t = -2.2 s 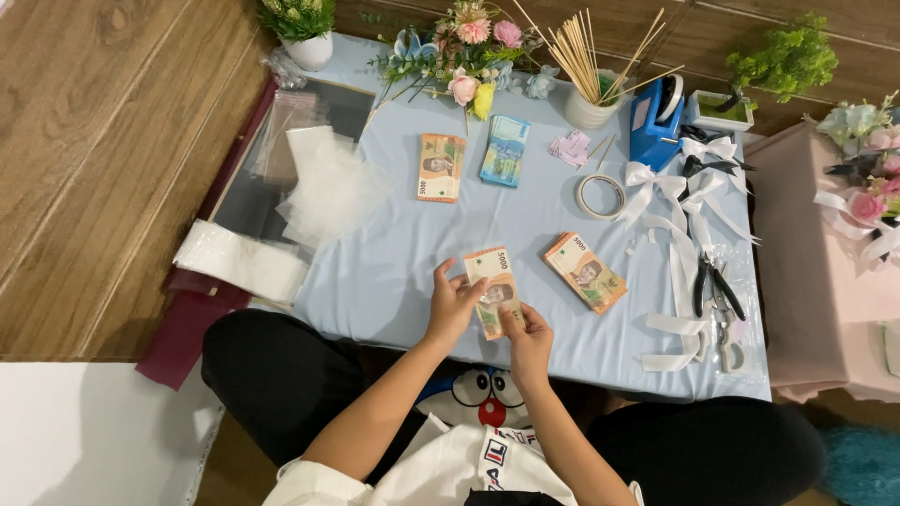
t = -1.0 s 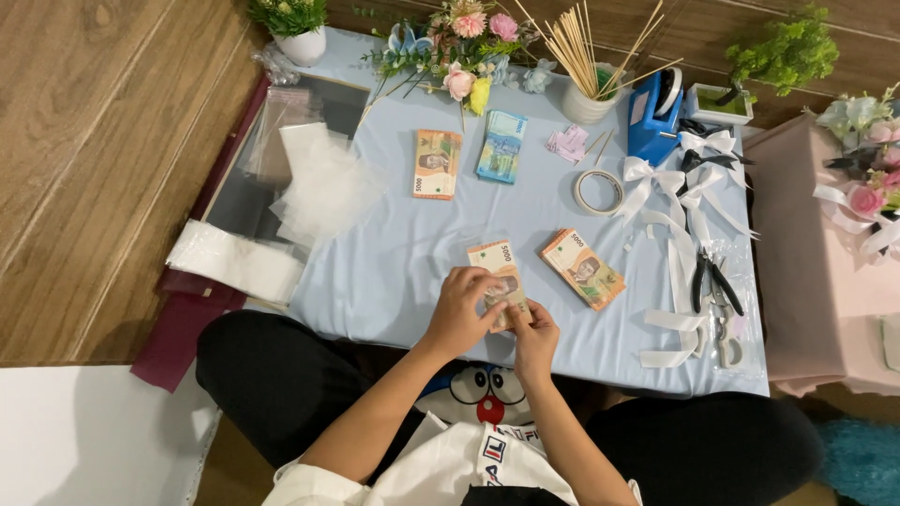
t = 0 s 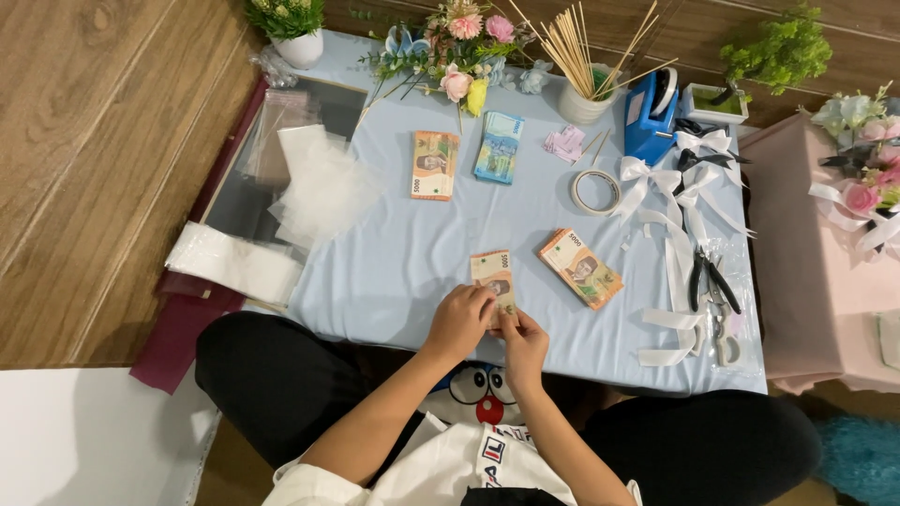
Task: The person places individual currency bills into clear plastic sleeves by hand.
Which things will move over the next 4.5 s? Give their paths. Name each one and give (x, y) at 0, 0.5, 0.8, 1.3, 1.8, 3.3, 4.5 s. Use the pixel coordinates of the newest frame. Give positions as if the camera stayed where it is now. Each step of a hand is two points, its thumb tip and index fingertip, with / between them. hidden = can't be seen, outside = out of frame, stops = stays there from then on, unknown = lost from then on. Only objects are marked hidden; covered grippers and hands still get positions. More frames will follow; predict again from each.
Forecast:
left hand: (493, 303)/(491, 301) (499, 302)/(493, 302) (497, 309)/(491, 311) (505, 308)/(498, 308) (509, 312)/(506, 309) (490, 275)/(484, 280) (497, 278)/(488, 285)
right hand: (499, 310)/(502, 306) (497, 302)/(506, 300) (500, 310)/(508, 301) (500, 306)/(509, 299) (508, 310)/(506, 304) (509, 309)/(511, 326) (505, 307)/(510, 318)

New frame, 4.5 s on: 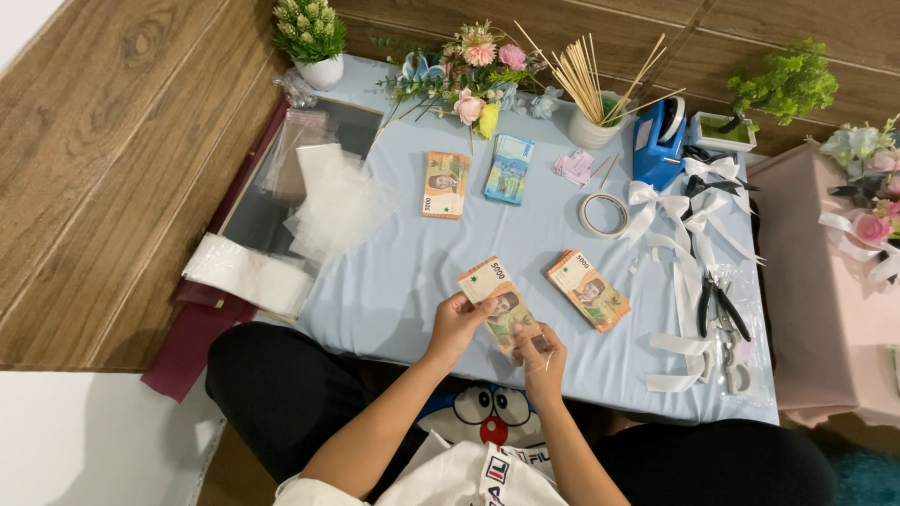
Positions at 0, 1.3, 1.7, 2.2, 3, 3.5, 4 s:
orange 5000 banknote: (501, 305) (493, 264) (503, 296) (496, 302) (495, 299) (495, 300) (492, 310)
clear plastic sleeve: (501, 305) (493, 267) (503, 296) (496, 302) (495, 299) (495, 300) (492, 310)
left hand: (505, 295)/(496, 302) (477, 296)/(480, 299) (490, 331)/(488, 336) (484, 334)/(479, 343) (483, 335)/(478, 342) (485, 333)/(483, 332) (477, 294)/(479, 286)
right hand: (512, 324)/(516, 336) (548, 322)/(549, 309) (508, 339)/(492, 330) (518, 292)/(504, 279) (500, 294)/(479, 283) (506, 326)/(503, 312) (498, 342)/(496, 331)

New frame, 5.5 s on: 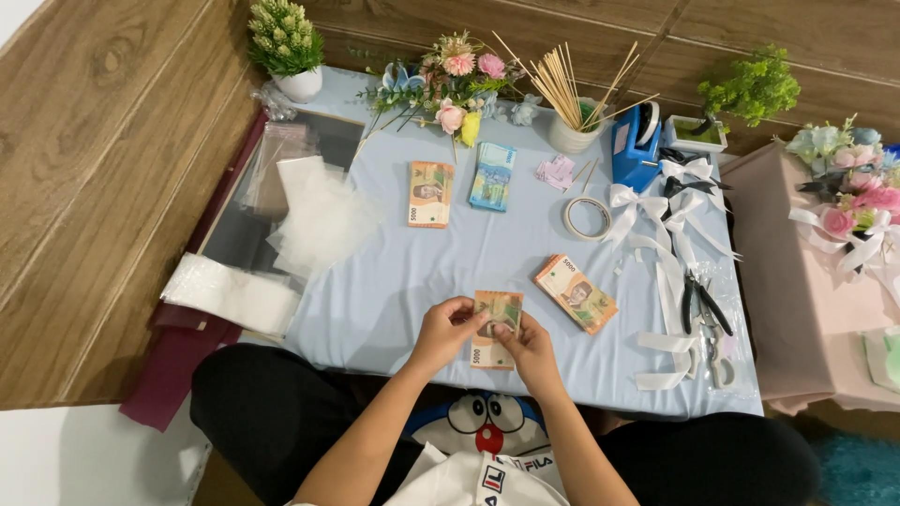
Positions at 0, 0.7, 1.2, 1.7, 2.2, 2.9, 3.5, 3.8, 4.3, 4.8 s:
orange 5000 banknote: (495, 330) (488, 322) (485, 321) (486, 351) (469, 291) (429, 195) stops
clear plastic sleeve: (495, 330) (488, 322) (485, 321) (486, 351) (469, 291) (429, 195) stops
left hand: (492, 317)/(486, 310) (482, 306)/(489, 296) (475, 310)/(479, 307) (478, 306)/(478, 300) (456, 295)/(450, 278) (414, 192)/(405, 185) (363, 223)/(336, 209) (346, 237)/(317, 227) (325, 223)/(319, 221) (328, 210)/(331, 210)
right hand: (488, 325)/(489, 316) (509, 313)/(514, 303) (510, 313)/(510, 311) (505, 326)/(508, 326) (539, 313)/(534, 314) stops

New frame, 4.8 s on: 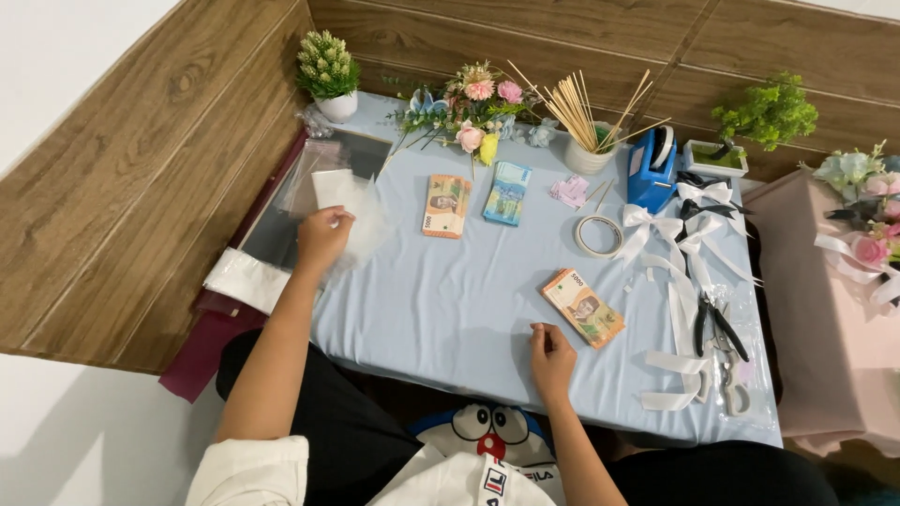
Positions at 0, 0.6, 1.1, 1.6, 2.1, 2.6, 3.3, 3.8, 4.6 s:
clear plastic sleeve: (354, 225) (498, 323) (506, 323) (496, 321) (491, 338) (498, 339) (508, 336) (491, 333) (486, 311)
left hand: (348, 216)/(351, 217) (482, 306)/(483, 315) (491, 339)/(496, 329) (490, 330)/(491, 327) (495, 334)/(495, 332) (502, 334)/(501, 334) (486, 334)/(488, 333) (460, 328)/(464, 316) (481, 316)/(477, 294)
right hand: (541, 326)/(531, 329) (525, 326)/(544, 298) (507, 338)/(521, 305) (491, 339)/(499, 326) (504, 334)/(501, 333) (509, 333)/(509, 334) (530, 329)/(532, 326) (559, 324)/(552, 327) (496, 337)/(487, 340)

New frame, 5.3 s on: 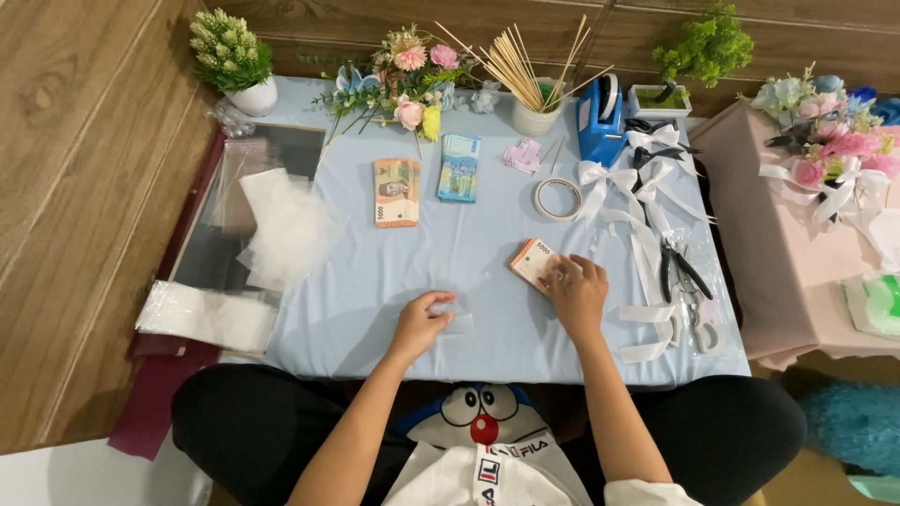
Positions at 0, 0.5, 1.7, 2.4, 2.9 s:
clear plastic sleeve: (451, 302) (449, 292) (419, 266) (427, 269) (444, 273)
orange 5000 banknote: (550, 273) (553, 270) (471, 344) (467, 341) (466, 339)
left hand: (450, 317)/(453, 295) (449, 317)/(453, 296) (432, 285)/(418, 262) (434, 287)/(419, 264) (447, 295)/(437, 272)
right hand: (553, 273)/(562, 260) (565, 270)/(571, 260) (479, 326)/(479, 319) stops

